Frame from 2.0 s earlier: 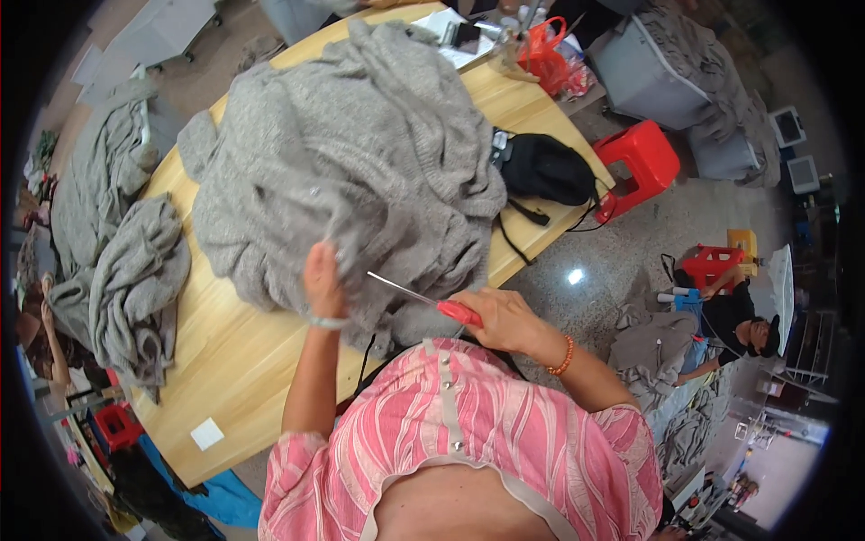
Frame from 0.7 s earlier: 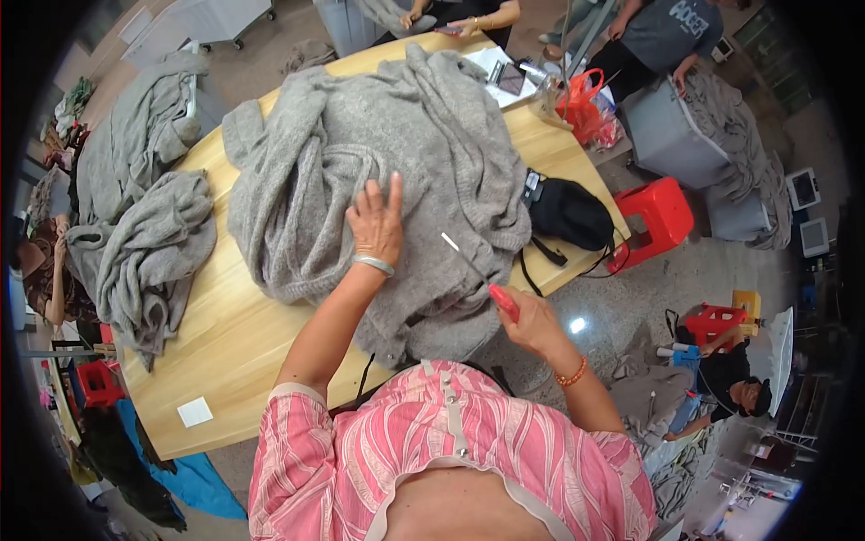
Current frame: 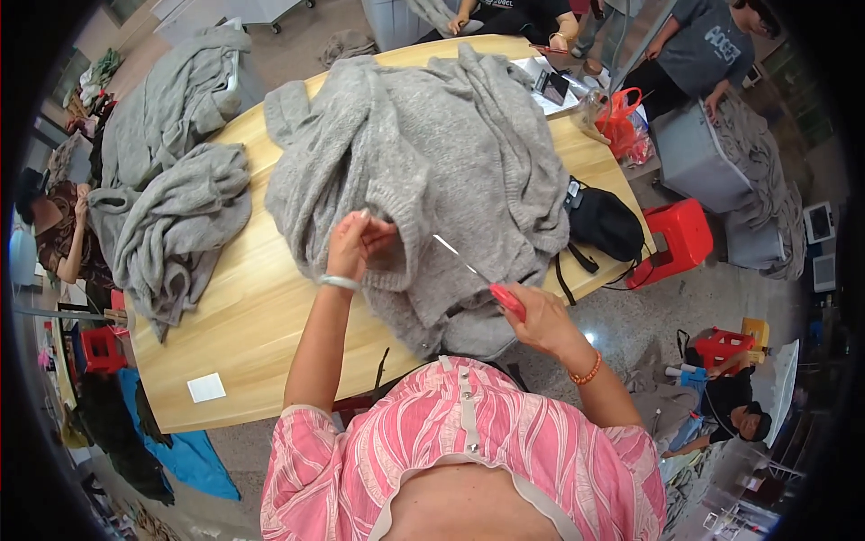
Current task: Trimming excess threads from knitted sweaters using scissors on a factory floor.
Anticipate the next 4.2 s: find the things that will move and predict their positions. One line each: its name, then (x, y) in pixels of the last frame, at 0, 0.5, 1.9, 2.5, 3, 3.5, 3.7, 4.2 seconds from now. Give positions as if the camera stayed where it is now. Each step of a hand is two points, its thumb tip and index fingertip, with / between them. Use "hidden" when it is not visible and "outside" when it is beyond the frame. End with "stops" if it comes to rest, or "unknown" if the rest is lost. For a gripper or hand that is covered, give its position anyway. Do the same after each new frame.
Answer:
red-handled scissors: (492, 287) (479, 270) (450, 193) (476, 212) (496, 224) (464, 229) (491, 243) (534, 272)
gray knitted sweater: (351, 183) (360, 185) (348, 171) (343, 166) (327, 208) (186, 181) (205, 198) (200, 214)
left hand: (368, 212)/(376, 210) (396, 185)/(391, 185) (381, 136)/(380, 141) (413, 179)/(411, 177) (313, 263)/(311, 258) (56, 197)/(56, 191) (140, 228)/(131, 226) (441, 216)/(446, 197)
right hand: (508, 308)/(507, 288) (492, 301)/(501, 284) (470, 221)/(481, 208) (487, 239)/(485, 216) (498, 254)/(497, 234) (469, 260)/(468, 232) (489, 274)/(500, 258) (529, 298)/(539, 285)

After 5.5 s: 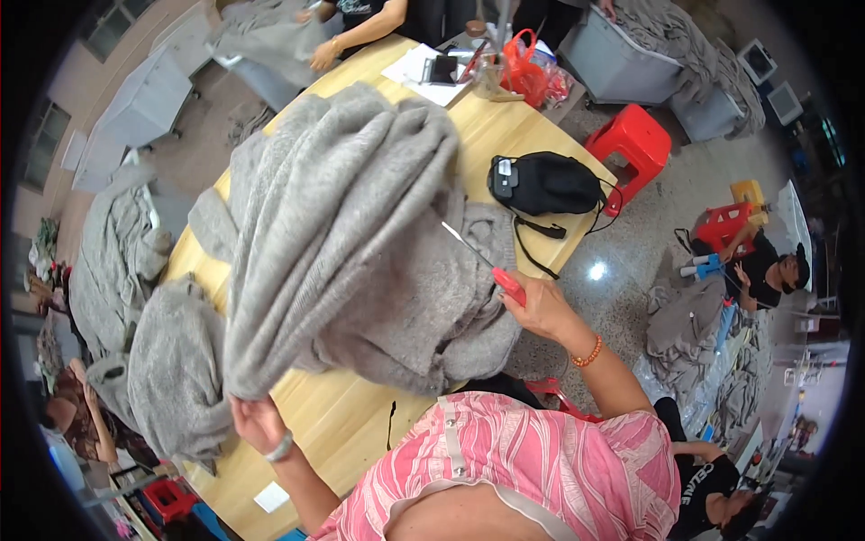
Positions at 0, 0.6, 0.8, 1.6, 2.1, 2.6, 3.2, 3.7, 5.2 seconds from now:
red-handled scissors: (495, 270) (515, 268) (536, 270) (493, 271) (540, 291) (499, 273) (492, 283) (491, 297) (454, 314)
gray knitted sweater: (331, 210) (351, 218) (341, 206) (336, 227) (340, 220) (294, 207) (307, 219) (304, 221) (311, 201)
left hand: (222, 383)/(222, 357) (422, 301)/(423, 263) (401, 237)/(400, 222) (432, 275)/(425, 246) (458, 221)/(455, 221) (233, 284)/(241, 269) (272, 250)/(259, 234) (331, 228)/(316, 211) (382, 273)/(373, 240)
right hand: (505, 295)/(508, 278) (520, 294)/(525, 279) (539, 299)/(541, 278) (504, 298)/(508, 281) (542, 315)/(548, 301) (503, 297)/(508, 283) (497, 310)/(498, 288) (496, 311)/(497, 290) (473, 329)/(483, 321)

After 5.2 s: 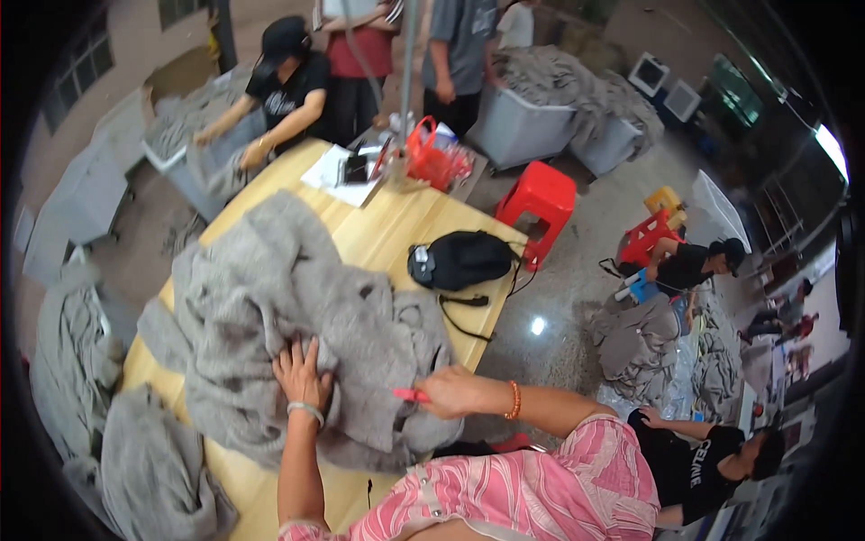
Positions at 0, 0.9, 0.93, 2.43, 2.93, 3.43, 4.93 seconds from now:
red-handled scissors: (400, 394) (379, 380) (378, 377) (397, 381) (423, 373) (407, 369) (427, 395)
gray knitted sweater: (250, 311) (290, 272) (290, 272) (262, 302) (153, 220) (261, 350) (254, 337)
left hand: (326, 370)/(311, 341) (291, 328)/(270, 299) (295, 328)/(271, 300) (254, 423)/(235, 413) unknown
right hand: (420, 403)/(428, 394) (406, 399)/(412, 393) (403, 398)/(410, 393) (415, 402)/(419, 390) (439, 391)/(438, 374) (426, 387)/(424, 369) (447, 410)/(443, 393)

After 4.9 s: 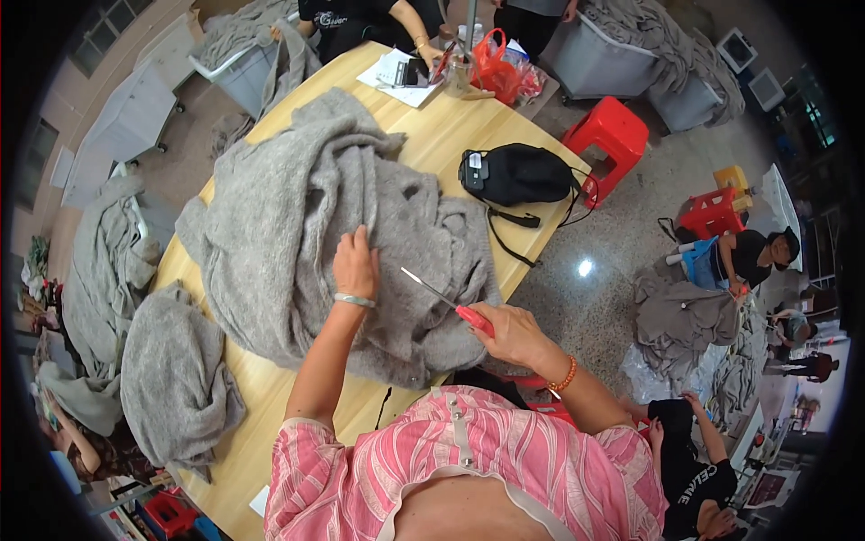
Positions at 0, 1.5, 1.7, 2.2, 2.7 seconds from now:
red-handled scissors: (457, 308) (423, 272) (417, 278) (436, 267) (430, 283)
left hand: (377, 253)/(364, 230) (351, 228)/(357, 227) (350, 230)/(354, 229) (366, 215)/(354, 206) (355, 205)/(359, 210)
right hand: (473, 328)/(473, 309) (448, 294)/(453, 281) (444, 296)/(449, 284) (454, 289)/(458, 274) (459, 297)/(466, 288)

